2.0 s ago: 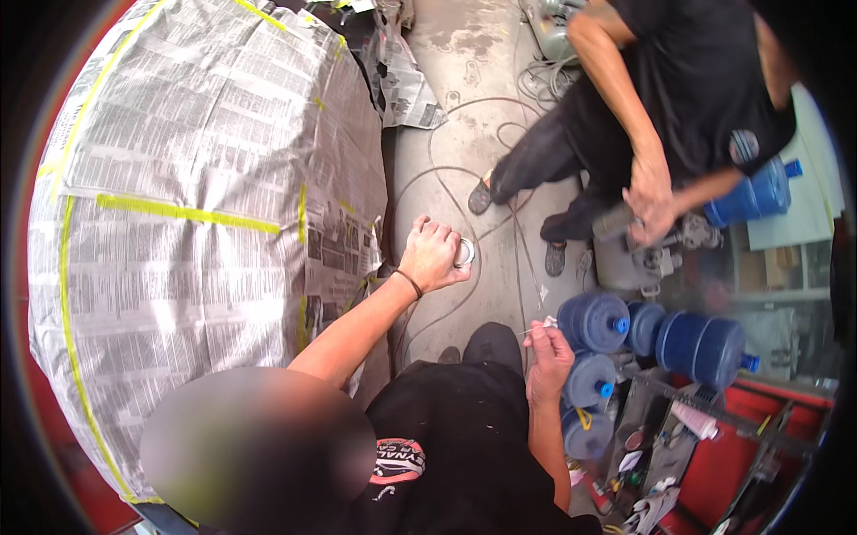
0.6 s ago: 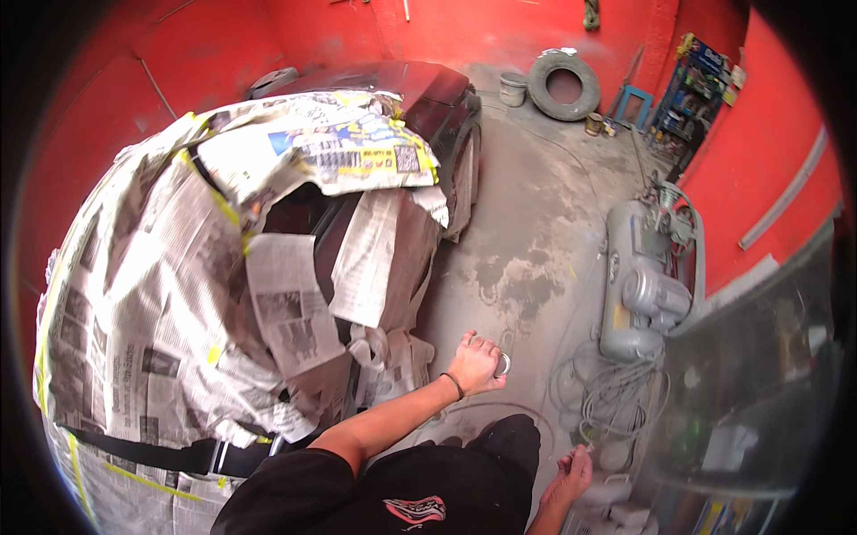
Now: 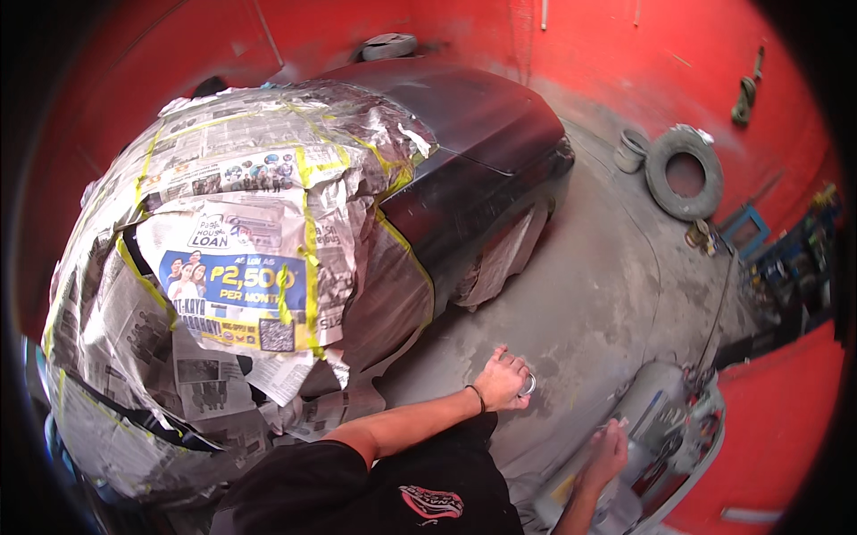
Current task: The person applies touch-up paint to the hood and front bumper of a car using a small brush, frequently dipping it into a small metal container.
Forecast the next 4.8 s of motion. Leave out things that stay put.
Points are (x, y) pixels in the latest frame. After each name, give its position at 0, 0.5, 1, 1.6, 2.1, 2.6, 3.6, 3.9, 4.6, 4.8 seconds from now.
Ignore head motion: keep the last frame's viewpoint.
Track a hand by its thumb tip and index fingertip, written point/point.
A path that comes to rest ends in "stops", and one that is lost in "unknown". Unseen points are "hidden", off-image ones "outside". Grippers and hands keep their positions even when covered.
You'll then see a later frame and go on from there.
small round metal paint container: (525, 383) (572, 264) (559, 246) (570, 297) (582, 306) (610, 221) (607, 133) (604, 124) (588, 108) (584, 102)
thin touch-up brush with white wrapped end: (621, 424) hidden hidden (679, 243) (630, 233) (699, 245) (657, 157) (644, 136) (619, 98) (611, 92)
left hand: (522, 396)/(521, 373) (578, 280)/(566, 263) (571, 250)/(552, 249) (580, 296)/(564, 306) (590, 304)/(576, 307) (616, 223)/(604, 220) (613, 137)/(603, 133) (610, 127)/(600, 124) (593, 110)/(584, 108) (590, 104)/(581, 102)
right hand: (612, 427)/(608, 424) (634, 289)/(635, 293) (601, 198)/(593, 198) (686, 245)/(681, 259) (632, 238)/(628, 242) (697, 246)/(697, 249) (678, 174)/(677, 178) (645, 135)/(643, 140) (620, 97)/(617, 101) (612, 92)/(610, 95)

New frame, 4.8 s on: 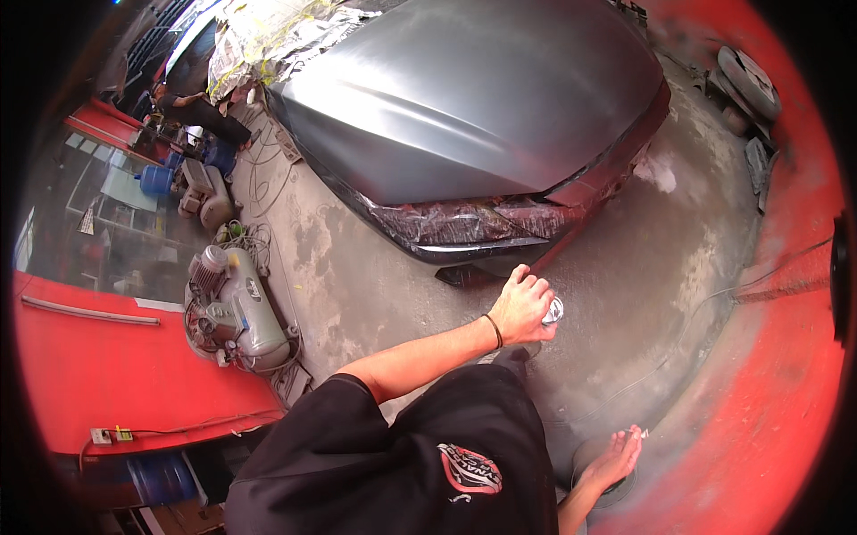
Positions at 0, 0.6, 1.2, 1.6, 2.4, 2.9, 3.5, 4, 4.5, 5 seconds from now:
small round metal paint container: (552, 310) (536, 312) (543, 365) (546, 375) (544, 398) (542, 393) (540, 388) (534, 371) (537, 380) (536, 382)
thin touch-up brush with white wrapped end: (641, 433) (607, 415) (580, 456) (592, 457) (565, 403) (560, 390) (561, 384) (555, 368) (558, 374) (604, 382)
left hand: (549, 326)/(548, 298) (536, 324)/(534, 298) (537, 378)/(542, 353) (538, 390)/(543, 364) (534, 410)/(551, 384) (529, 406)/(549, 379) (529, 394)/(556, 361) (526, 337)/(552, 351) (533, 352)/(554, 362) (529, 354)/(552, 364)
right hand: (637, 436)/(637, 429) (601, 417)/(600, 410) (573, 456)/(575, 450) (587, 458)/(587, 450) (562, 412)/(560, 407) (558, 399)/(556, 392) (558, 392)/(554, 384) (555, 376)/(550, 371) (554, 381)/(551, 376) (590, 392)/(591, 381)

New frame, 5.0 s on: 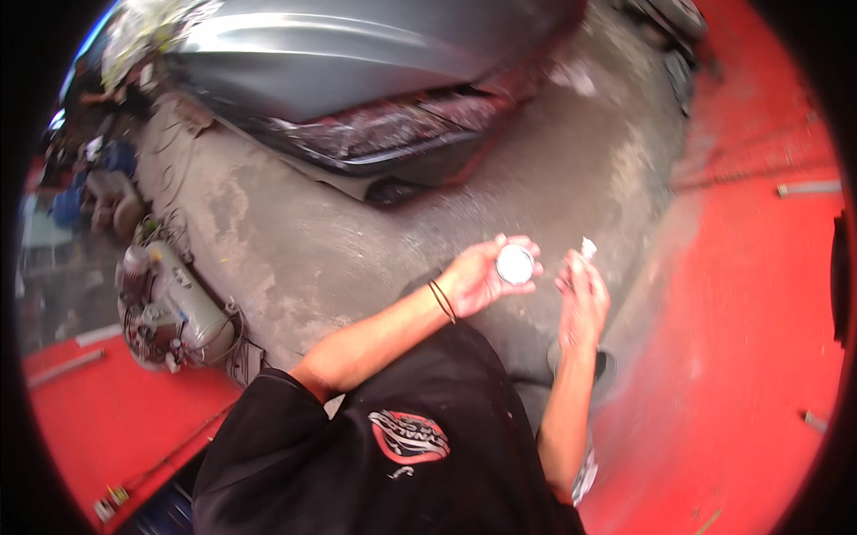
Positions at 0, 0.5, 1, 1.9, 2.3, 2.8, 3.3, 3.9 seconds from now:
small round metal paint container: (516, 263) (435, 244) (355, 214) (310, 178) (321, 155) (336, 126) (301, 121) (268, 120)
thin touch-up brush with white wrapped end: (585, 251) (523, 219) (414, 171) (325, 127) (352, 95) (356, 74) (296, 83) (267, 94)
left hand: (501, 234)/(527, 242) (407, 222)/(439, 218) (327, 199)/(357, 188) (282, 169)/(312, 155) unknown
right hand: (575, 263)/(570, 254) (513, 229)/(514, 223) (403, 181)/(406, 175) (320, 140)/(323, 131) (346, 106)/(347, 101) (352, 84)/(355, 77) (295, 95)/(295, 87) (268, 107)/(265, 99)

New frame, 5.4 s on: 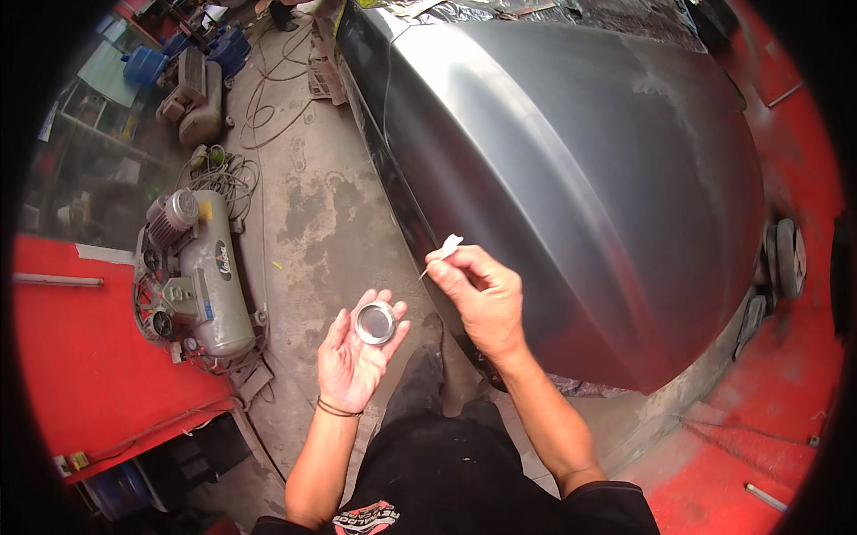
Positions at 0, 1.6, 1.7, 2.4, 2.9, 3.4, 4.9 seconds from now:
small round metal paint container: (375, 322) (334, 340) (335, 339) (337, 335) (337, 335) (338, 336) (387, 320)
thin touch-up brush with white wrapped end: (442, 253) (484, 74) (484, 74) (483, 73) (481, 74) (481, 74) (499, 217)
left hand: (341, 309)/(371, 292) (304, 335)/(323, 315) stops
right hand: (434, 268)/(433, 260) (478, 75)/(482, 72) (478, 76)/(482, 73) (477, 78)/(481, 75) (477, 79)/(481, 76) (477, 78)/(483, 74) (485, 230)/(486, 220)

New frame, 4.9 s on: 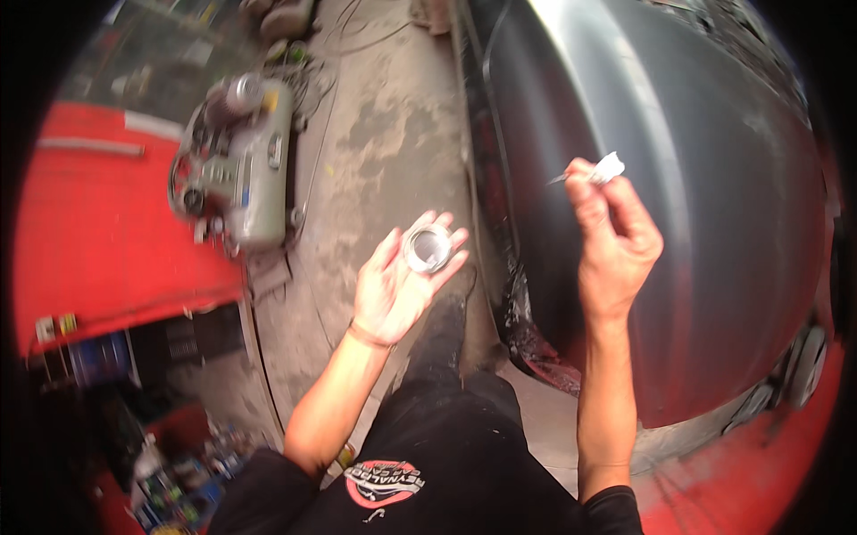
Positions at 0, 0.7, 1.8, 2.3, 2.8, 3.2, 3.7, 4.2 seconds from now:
small round metal paint container: (427, 247) (463, 238) (394, 210) stops
thin touch-up brush with white wrapped end: (591, 173) (492, 217) (612, 29) stops
left hand: (392, 231)/(429, 215) (424, 219)/(463, 201) (367, 196)/(394, 184) unknown
right hand: (571, 181)/(575, 171) (485, 235)/(489, 220) (604, 36)/(609, 32) stops

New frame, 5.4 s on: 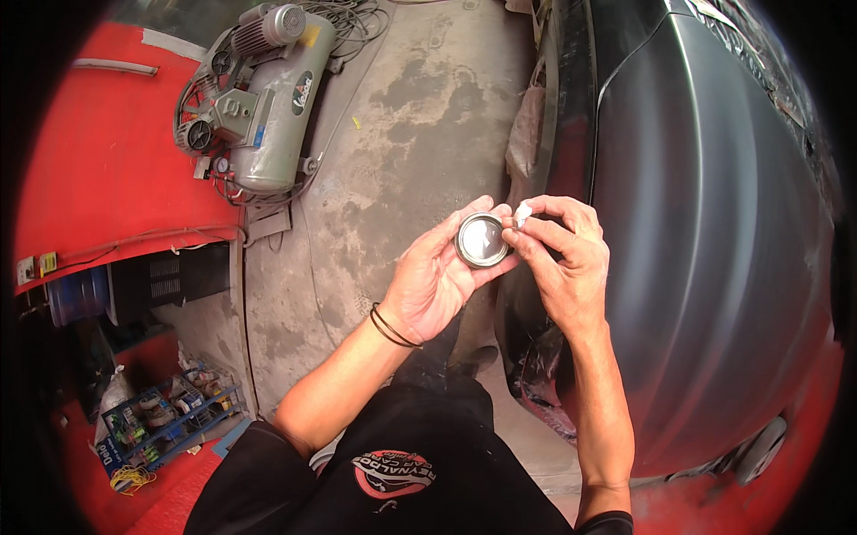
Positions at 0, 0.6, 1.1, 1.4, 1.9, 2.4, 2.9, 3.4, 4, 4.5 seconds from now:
thin touch-up brush with white wrapped end: (517, 219) (532, 220) (620, 206) (775, 180) (750, 127) stops
right hand: (513, 239)/(516, 224) (526, 239)/(529, 222) (605, 223)/(615, 204) (763, 180)/(762, 174) (740, 132)/(745, 129) stops

